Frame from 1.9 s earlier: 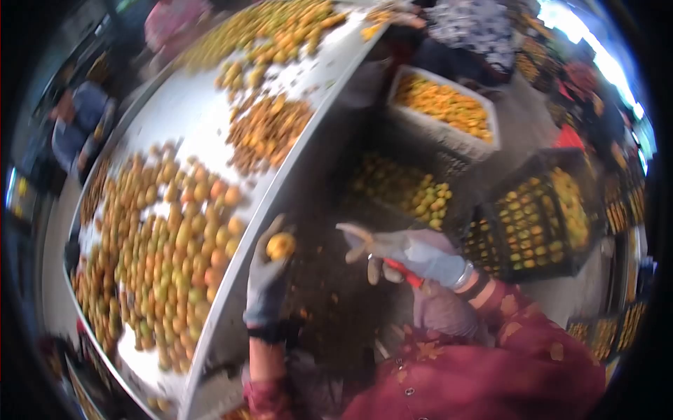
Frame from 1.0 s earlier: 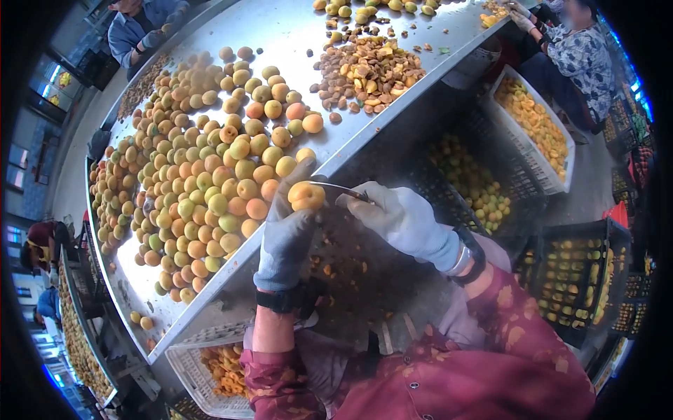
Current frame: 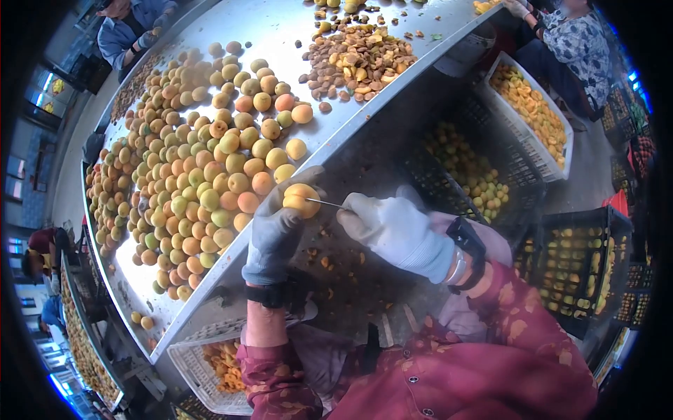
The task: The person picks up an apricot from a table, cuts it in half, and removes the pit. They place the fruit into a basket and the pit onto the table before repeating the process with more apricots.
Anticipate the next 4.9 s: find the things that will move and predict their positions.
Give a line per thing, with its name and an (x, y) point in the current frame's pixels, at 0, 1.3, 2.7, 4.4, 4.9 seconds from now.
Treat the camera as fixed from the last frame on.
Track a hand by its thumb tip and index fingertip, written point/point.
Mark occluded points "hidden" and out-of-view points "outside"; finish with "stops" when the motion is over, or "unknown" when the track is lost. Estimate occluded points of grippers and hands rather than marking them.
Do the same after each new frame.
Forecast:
red-handled curved knife: (347, 209) (345, 206) (375, 166) (303, 419) outside
yellow apricot: (301, 201) (314, 189) (296, 200) hidden outside
left hand: (308, 214)/(314, 176) (315, 191)/(316, 172) (308, 206)/(304, 179) (269, 327)/(256, 297) outside/(300, 406)
right hand: (347, 220)/(353, 214) (341, 219)/(343, 200) (348, 188)/(348, 183) outside/(227, 407) outside

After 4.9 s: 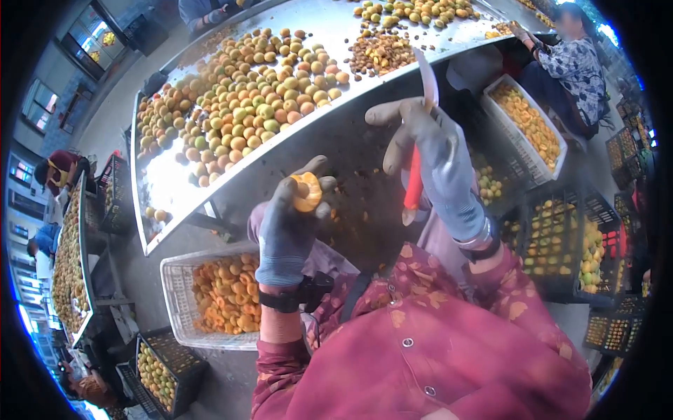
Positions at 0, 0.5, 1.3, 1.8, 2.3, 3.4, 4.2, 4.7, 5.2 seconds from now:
red-handled curved knife: (423, 131) (422, 169) (415, 209) (411, 201) (397, 222) (413, 205) (416, 206) (413, 211) (417, 217)
yellow apricot: (305, 192) (344, 218) (337, 223) (340, 235) (342, 228) (337, 225) (335, 223) (332, 231) (329, 232)
left hand: (282, 179)/(310, 165) (326, 211)/(353, 192) (318, 216)/(340, 196) (324, 223)/(347, 209) (330, 218)/(345, 205) (323, 212)/(346, 199) (320, 209)/(340, 196) (321, 214)/(341, 205) (316, 209)/(332, 220)
right hand: (412, 108)/(383, 123) (424, 133)/(384, 127) (381, 217)/(378, 203) (381, 202)/(372, 204) (380, 219)/(371, 209) (406, 191)/(383, 199) (403, 196)/(382, 199) (400, 206)/(380, 208) (400, 217)/(367, 209)

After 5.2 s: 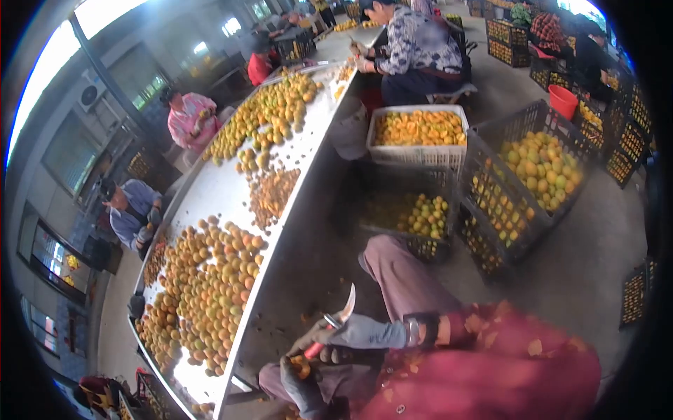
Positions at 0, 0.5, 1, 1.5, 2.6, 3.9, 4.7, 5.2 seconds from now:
red-handled curved knife: (332, 330) (329, 332) (329, 332) (334, 310) (341, 349) (343, 356) (346, 334) (347, 315)
yellow apricot: (300, 366) (295, 368) (297, 366) (288, 350) (306, 353) (313, 348) stops
left hand: (279, 359)/(298, 358) (276, 361)/(294, 356) (271, 362)/(286, 353) (296, 356)/(282, 332) (313, 357)/(297, 338) (319, 350)/(307, 335) (316, 355)/(312, 338) (316, 358)/(313, 337)
right hand: (315, 342)/(297, 346) (312, 341)/(298, 346) (320, 332)/(304, 345) (317, 305)/(308, 317) (322, 354)/(310, 349) (326, 356)/(316, 348) (324, 335)/(321, 335) (331, 315)/(327, 327)

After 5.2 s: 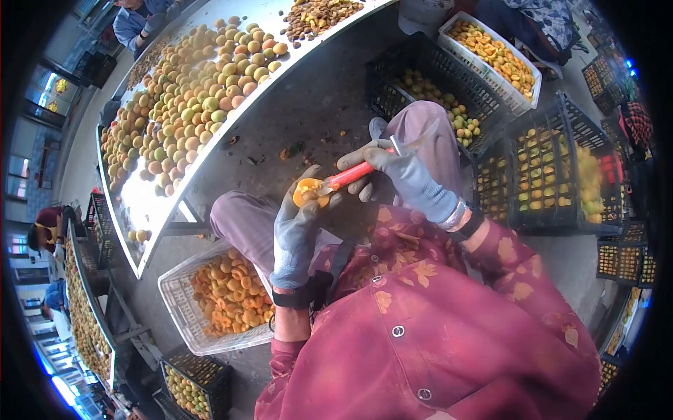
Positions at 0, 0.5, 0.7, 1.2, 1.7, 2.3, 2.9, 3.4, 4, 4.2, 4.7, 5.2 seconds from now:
red-handled curved knife: (381, 161) (383, 160) (380, 161) (407, 135) (446, 123) (446, 128) (432, 112) (433, 108) (432, 103) (434, 103) (431, 100) (430, 106)
yellow apricot: (310, 193) (317, 192) (313, 194) (301, 165) (289, 20) (157, 82) hidden hidden hidden hidden hidden hidden
left hand: (315, 202)/(314, 173) (326, 199)/(316, 167) (328, 199)/(311, 166) (304, 160)/(303, 133) (292, 8)/(297, 14) (155, 67)/(159, 58) (165, 218)/(167, 212) (191, 80)/(191, 81) (200, 85)/(201, 85) (207, 89)/(207, 86) (219, 83)/(213, 81) (216, 79)/(210, 75)
right hand: (363, 150)/(343, 166) (369, 148)/(347, 166) (366, 149)/(344, 167) (409, 119)/(376, 135) (452, 109)/(425, 120) (450, 114)/(427, 123) (420, 102)/(412, 119) (420, 102)/(411, 117) stops

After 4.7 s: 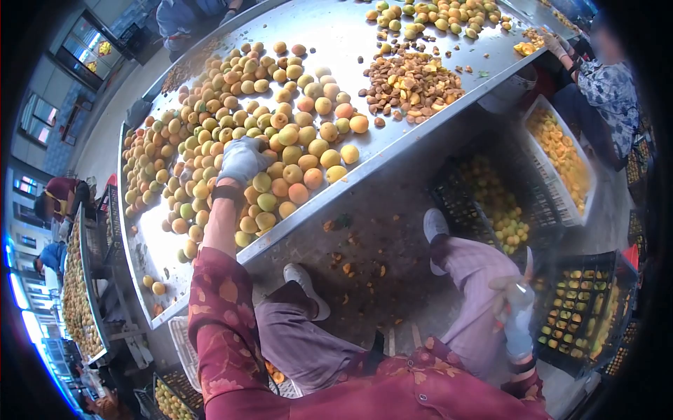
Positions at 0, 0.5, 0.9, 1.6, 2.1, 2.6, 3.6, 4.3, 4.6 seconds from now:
red-handled curved knife: (519, 288) (516, 293) (509, 304) (476, 357) (472, 382) (458, 399) (438, 393) (425, 393) (430, 384)
red-blushed orange apricot: (259, 153) (260, 152) (286, 217) (361, 345) (381, 378) (381, 382) (386, 399) (385, 407) (394, 374)
left hand: (274, 155)/(265, 146) (272, 160)/(264, 145) (307, 230)/(292, 188) (379, 360)/(369, 311) (396, 391)/(392, 347) (395, 397)/(395, 352) outside/(401, 366) (376, 419)/(413, 388) (401, 385)/(402, 353)
right hand: (513, 281)/(497, 283) (511, 283)/(494, 289) (514, 294)/(491, 295) (469, 366)/(452, 359) (461, 392)/(447, 384) (452, 414)/(439, 392) (435, 401)/(436, 392) (417, 403)/(422, 393) (423, 396)/(429, 383)

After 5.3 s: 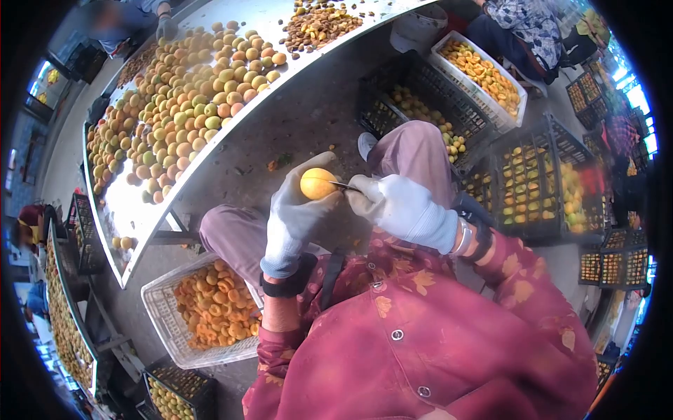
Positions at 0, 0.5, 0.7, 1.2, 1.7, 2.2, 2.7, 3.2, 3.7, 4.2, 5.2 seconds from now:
red-handled curved knife: (357, 190) (348, 186) (350, 184) (353, 187) (343, 200) (376, 178) (350, 181) (358, 174) (358, 173) (336, 180) (381, 168)
red-blushed orange apricot: (318, 184) (314, 171) (307, 171) (316, 172) (315, 181) (296, 192) (327, 204) (324, 196) (336, 192) (327, 214) (322, 207)
left hand: (334, 190)/(323, 156) (300, 171)/(339, 154) (309, 168)/(314, 153) (306, 167)/(326, 156) (318, 173)/(319, 161) (312, 192)/(299, 166) (349, 206)/(329, 175) (311, 198)/(305, 176) (295, 200)/(307, 190) (314, 202)/(331, 191) (327, 210)/(320, 178)
right hand: (349, 196)/(353, 189) (339, 192)/(344, 186) (340, 193)/(344, 183) (341, 194)/(350, 188) (331, 209)/(331, 194) (359, 198)/(355, 192) (333, 181)/(323, 186) (348, 165)/(321, 183) (347, 167)/(321, 179) (320, 191)/(309, 181) (352, 163)/(345, 148)

